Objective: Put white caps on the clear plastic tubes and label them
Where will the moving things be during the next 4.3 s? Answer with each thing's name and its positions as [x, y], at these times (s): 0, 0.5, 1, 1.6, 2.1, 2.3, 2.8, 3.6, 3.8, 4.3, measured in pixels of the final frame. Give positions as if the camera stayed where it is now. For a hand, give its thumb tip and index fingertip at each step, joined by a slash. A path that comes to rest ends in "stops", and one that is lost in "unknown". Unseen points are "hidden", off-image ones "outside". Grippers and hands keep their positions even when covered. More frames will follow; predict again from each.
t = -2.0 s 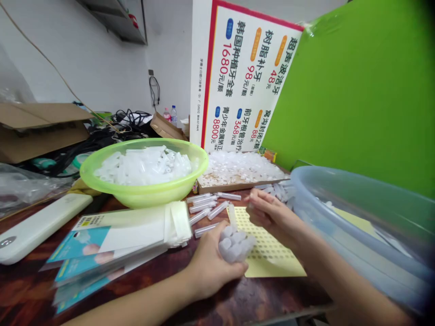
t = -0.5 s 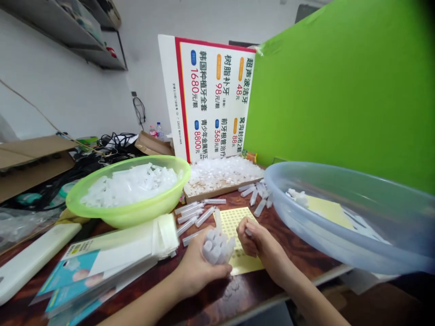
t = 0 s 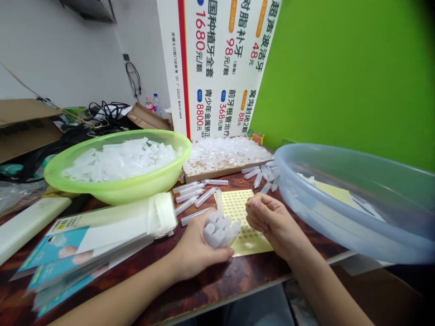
left hand: [238, 254]/[224, 230] [236, 253]/[229, 227] [235, 252]/[227, 228] [234, 257]/[226, 232] [235, 258]/[224, 234] [235, 259]/[224, 235] [235, 259]/[227, 233] [235, 258]/[225, 235] [235, 258]/[225, 235] [232, 245]/[223, 224]
right hand: [250, 199]/[251, 207] [233, 197]/[223, 198] [232, 213]/[237, 217] [232, 222]/[238, 221] [232, 219]/[242, 223] [231, 221]/[241, 224] [227, 222]/[242, 222] [233, 218]/[237, 220] [233, 221]/[235, 221] [241, 201]/[246, 193]

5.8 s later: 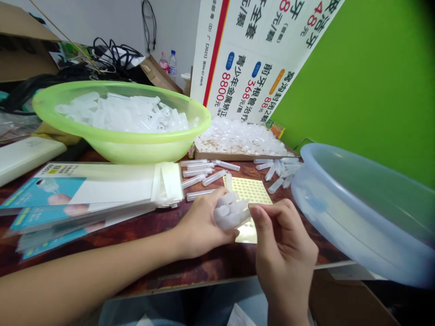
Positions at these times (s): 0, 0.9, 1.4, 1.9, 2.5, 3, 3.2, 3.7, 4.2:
left hand: [237, 234]/[232, 212] [243, 237]/[235, 218] [243, 228]/[232, 203] [240, 238]/[234, 210] [244, 238]/[233, 208] [244, 237]/[233, 207] [243, 235]/[233, 206] [244, 232]/[235, 201] [244, 234]/[234, 207]
right hand: [253, 209]/[251, 218] [248, 216]/[255, 235] [237, 145]/[234, 146] [197, 144]/[197, 144] [234, 121]/[229, 122] unknown

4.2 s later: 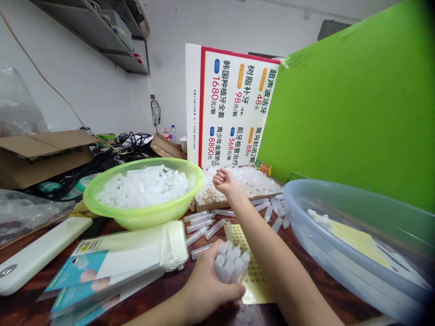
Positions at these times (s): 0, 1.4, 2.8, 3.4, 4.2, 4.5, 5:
bundle of clear plastic tubes: [231, 263] [234, 270] [235, 272] [237, 276] [235, 275] [233, 271] [232, 265]
left hand: [246, 292]/[234, 261] [242, 295]/[238, 263] [245, 303]/[237, 273] [247, 309]/[238, 277] [248, 308]/[241, 273] [248, 309]/[243, 269] [249, 303]/[239, 263]
right hand: [221, 163]/[215, 163] [224, 248]/[238, 248] [233, 245]/[243, 248] [236, 257]/[251, 261] [230, 254]/[243, 253] [228, 251]/[238, 250] [241, 213]/[245, 225]

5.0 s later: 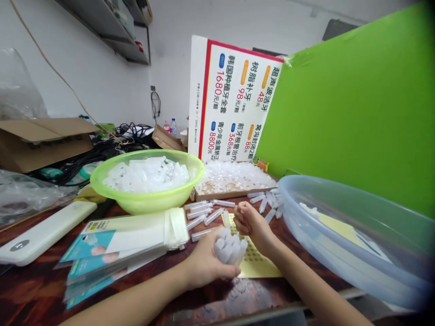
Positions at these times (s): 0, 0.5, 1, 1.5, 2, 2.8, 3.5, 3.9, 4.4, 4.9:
small white caps: hidden [249, 205] [241, 229] hidden hidden hidden hidden hidden hidden hidden
right hand: [240, 202]/[242, 214] [250, 201]/[239, 200] [243, 224]/[244, 227] [233, 238]/[243, 244] [237, 235]/[239, 243] [236, 239]/[238, 248] [242, 218]/[234, 220] [235, 221]/[237, 222] [231, 231]/[231, 234] [207, 188]/[208, 184]

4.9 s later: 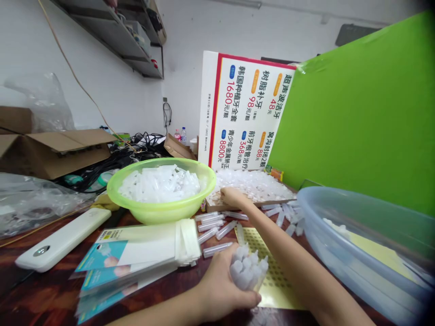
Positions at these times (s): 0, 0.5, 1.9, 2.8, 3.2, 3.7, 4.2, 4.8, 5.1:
bundle of clear plastic tubes: [248, 269] [243, 260] [241, 264] [237, 266] [236, 249] [234, 247] [231, 249] [232, 251] [234, 253]
left hand: [262, 303]/[252, 266] [260, 289]/[250, 251] [252, 278]/[247, 254] [249, 279]/[246, 269] [254, 270]/[243, 245] [252, 268]/[236, 234] [250, 267]/[236, 242] [249, 270]/[238, 244] [251, 270]/[237, 247]
right hand: [217, 197]/[218, 193] [229, 226]/[233, 229] [238, 248]/[236, 252] [237, 249]/[239, 259] [239, 231]/[231, 220] [243, 200]/[250, 208] [238, 244]/[237, 249] [236, 246]/[243, 254] [238, 253]/[245, 258]

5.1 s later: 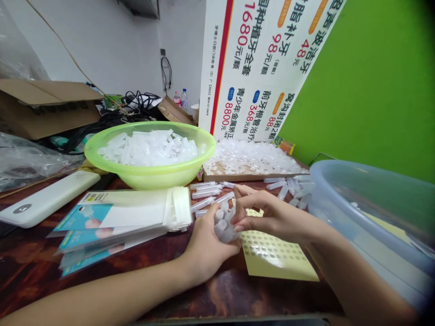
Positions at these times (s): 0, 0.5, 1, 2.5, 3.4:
left hand: [244, 241]/[231, 218] [243, 242]/[233, 222] [248, 238]/[235, 208] [244, 243]/[236, 216] [243, 243]/[234, 218]
right hand: [231, 225]/[239, 230] [227, 231]/[235, 233] [246, 190]/[241, 173] [226, 216]/[229, 201] [222, 217]/[229, 226]

